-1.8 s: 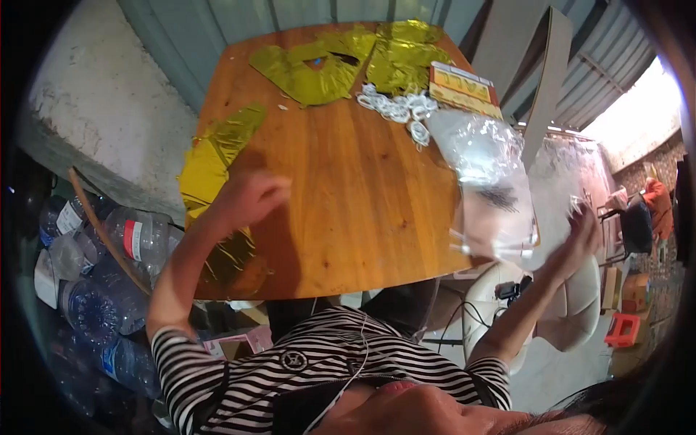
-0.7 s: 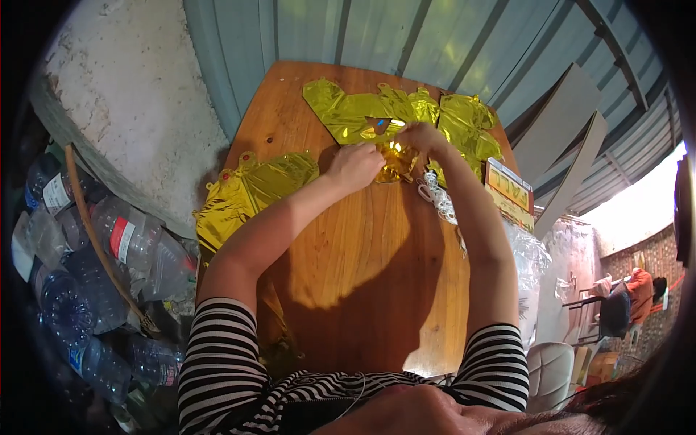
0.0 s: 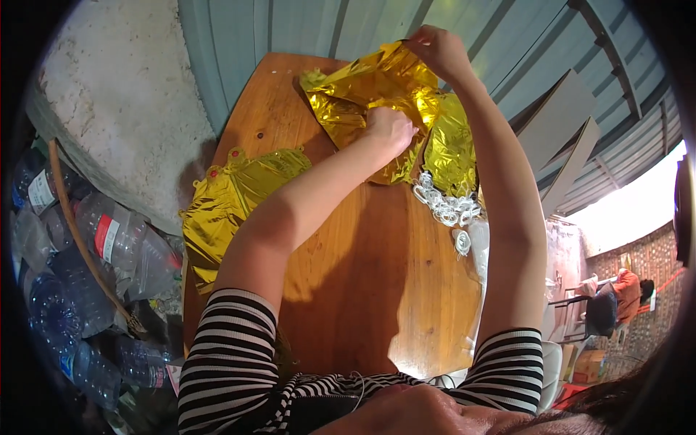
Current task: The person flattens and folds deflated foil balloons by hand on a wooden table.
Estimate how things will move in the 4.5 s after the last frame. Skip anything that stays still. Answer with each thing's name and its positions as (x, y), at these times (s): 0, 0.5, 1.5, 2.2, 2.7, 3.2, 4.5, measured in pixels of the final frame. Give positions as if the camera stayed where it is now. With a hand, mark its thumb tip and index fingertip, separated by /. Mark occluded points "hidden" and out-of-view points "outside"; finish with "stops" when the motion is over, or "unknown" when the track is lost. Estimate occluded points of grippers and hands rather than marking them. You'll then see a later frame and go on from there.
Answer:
gold foil letter A balloon: (378, 85) (378, 95) (489, 67) (546, 235) (582, 219) (547, 242) (360, 276)
left hand: (403, 134)/(392, 139) (435, 154)/(406, 148) (392, 113)/(386, 108) (546, 200)/(548, 112) (469, 141)/(497, 107) (499, 143)/(503, 139) (202, 235)/(197, 218)
right hand: (403, 52)/(406, 47) (387, 67)/(392, 62) (569, 74)/(562, 59) (587, 183)/(577, 173) (635, 183)/(639, 178) (607, 226)/(618, 217) (381, 346)/(382, 308)

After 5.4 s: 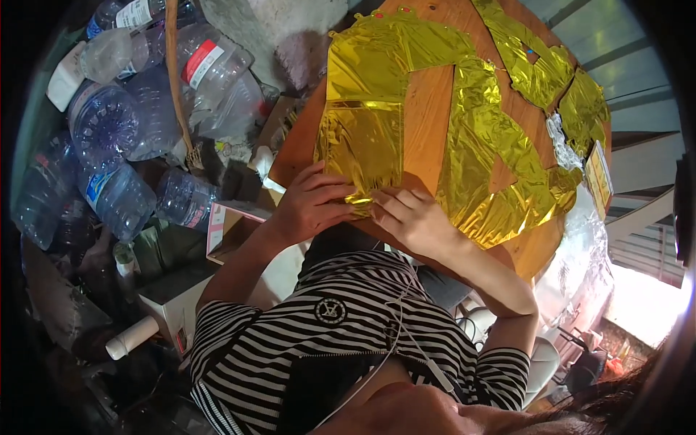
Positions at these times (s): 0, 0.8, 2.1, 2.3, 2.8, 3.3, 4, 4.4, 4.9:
gold foil letter L balloon: (368, 98) (364, 105) (361, 110) (359, 107) (370, 85) (454, 0) (584, 100) (539, 179) (514, 178)
left hand: (345, 220)/(348, 208) (349, 180)/(346, 169) (353, 206)/(346, 200) (354, 206)/(347, 196) (363, 216)/(368, 195) (387, 126)/(394, 94) (469, 124)/(474, 103) (470, 128)/(473, 104) (474, 141)/(491, 124)
right hand: (388, 222)/(381, 208) (385, 180)/(381, 165) (378, 198)/(379, 191) (370, 200)/(371, 193) (395, 135)/(390, 105) outside (567, 148)/(563, 143) (467, 237)/(474, 227) (441, 254)/(443, 241)

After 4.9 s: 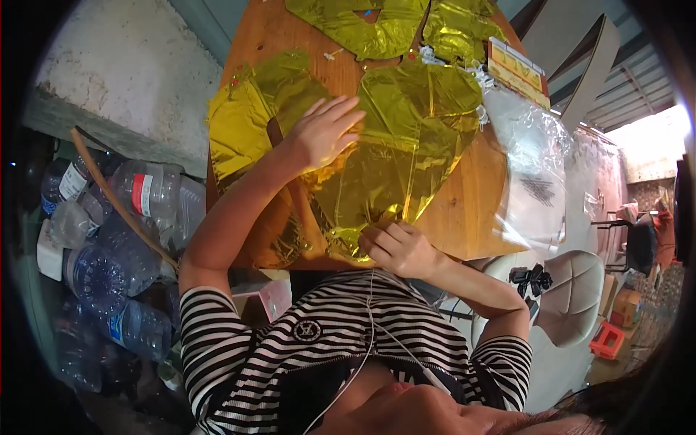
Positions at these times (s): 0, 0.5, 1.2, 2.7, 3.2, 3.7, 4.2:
gold foil letter L balloon: (400, 141) (398, 146) (394, 153) (392, 141) (387, 153) (391, 146) (391, 146)
left hand: (350, 134)/(355, 109) (363, 146)/(367, 123) (360, 139)/(359, 126) (364, 147)/(360, 132) (363, 145)/(357, 130) (356, 145)/(350, 132) (357, 149)/(354, 134)
right hand: (378, 251)/(369, 240) (384, 257)/(368, 241) (387, 256)/(387, 243) (384, 170)/(386, 141) (371, 253)/(365, 230) (425, 136)/(424, 116) (445, 49)/(452, 52)

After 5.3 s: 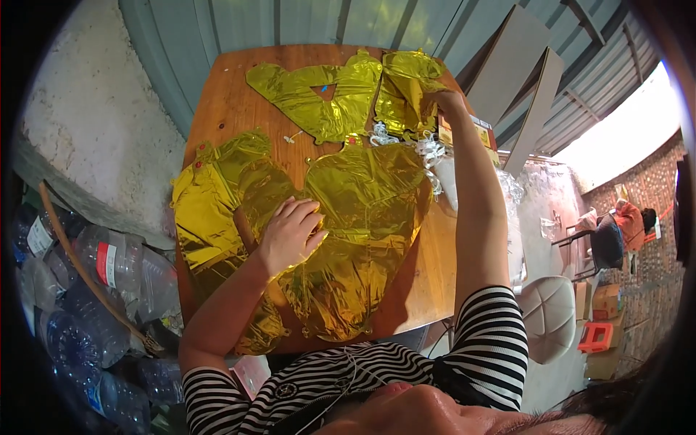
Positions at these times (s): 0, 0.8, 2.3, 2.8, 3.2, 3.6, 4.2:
gold foil letter F balloon: (409, 94) (425, 93) (383, 235) (382, 234) (371, 231) (364, 234) (355, 240)
left hand: (336, 230)/(333, 215) (331, 229)/(328, 215) (328, 219)/(330, 209) (352, 208)/(343, 217) (330, 210)/(324, 210) (326, 212)/(317, 212) (326, 216)/(316, 214)
right hand: (450, 94)/(453, 95) (455, 79)/(460, 78) (346, 314)/(343, 303) (353, 323)/(342, 306) (342, 328)/(335, 316) (339, 337)/(331, 322) (350, 342)/(340, 333)

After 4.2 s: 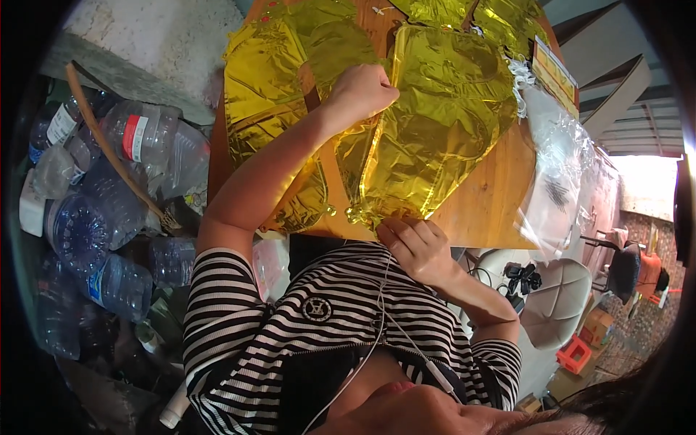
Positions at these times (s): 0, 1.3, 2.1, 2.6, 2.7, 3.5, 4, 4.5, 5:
gold foil letter A balloon: (353, 141) (353, 141) (353, 141) (353, 141) (353, 141) (353, 141) (353, 141) (354, 93) (349, 89)
left hand: (391, 96)/(379, 93) (396, 145)/(407, 122) (392, 148)/(407, 125) (393, 139)/(403, 116) (391, 140)/(403, 117) (375, 100)/(378, 77) (307, 40)/(285, 43) (320, 35)/(294, 39) (320, 41)/(305, 36)
right hand: (390, 241)/(384, 227) (381, 240)/(380, 226) (410, 165)/(422, 147) (412, 165)/(424, 148) (411, 166)/(423, 148) (394, 186)/(397, 165) (366, 196)/(356, 178) (384, 139)/(384, 117) (379, 112)/(378, 94)

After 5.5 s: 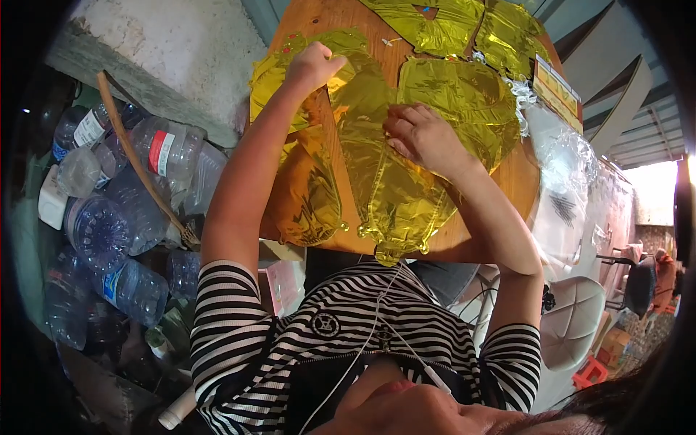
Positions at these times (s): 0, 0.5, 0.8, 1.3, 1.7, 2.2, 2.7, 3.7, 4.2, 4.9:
gold foil letter A balloon: (362, 120) (365, 126) (367, 129) stops
left hand: (341, 61)/(326, 58) (345, 91)/(324, 71) (345, 93)/(327, 70) (344, 92)/(332, 77) (346, 88)/(326, 72) (349, 90)/(335, 85) (350, 88)/(334, 84) (352, 89)/(331, 85) stops
right hand: (394, 141)/(390, 124) (385, 204)/(373, 194) (381, 213)/(370, 202) (418, 157)/(414, 140) (454, 117)/(453, 103) (455, 78)/(454, 66) (426, 68)/(426, 58) (424, 68)/(423, 57) (424, 68)/(423, 56) (392, 179)/(382, 170)

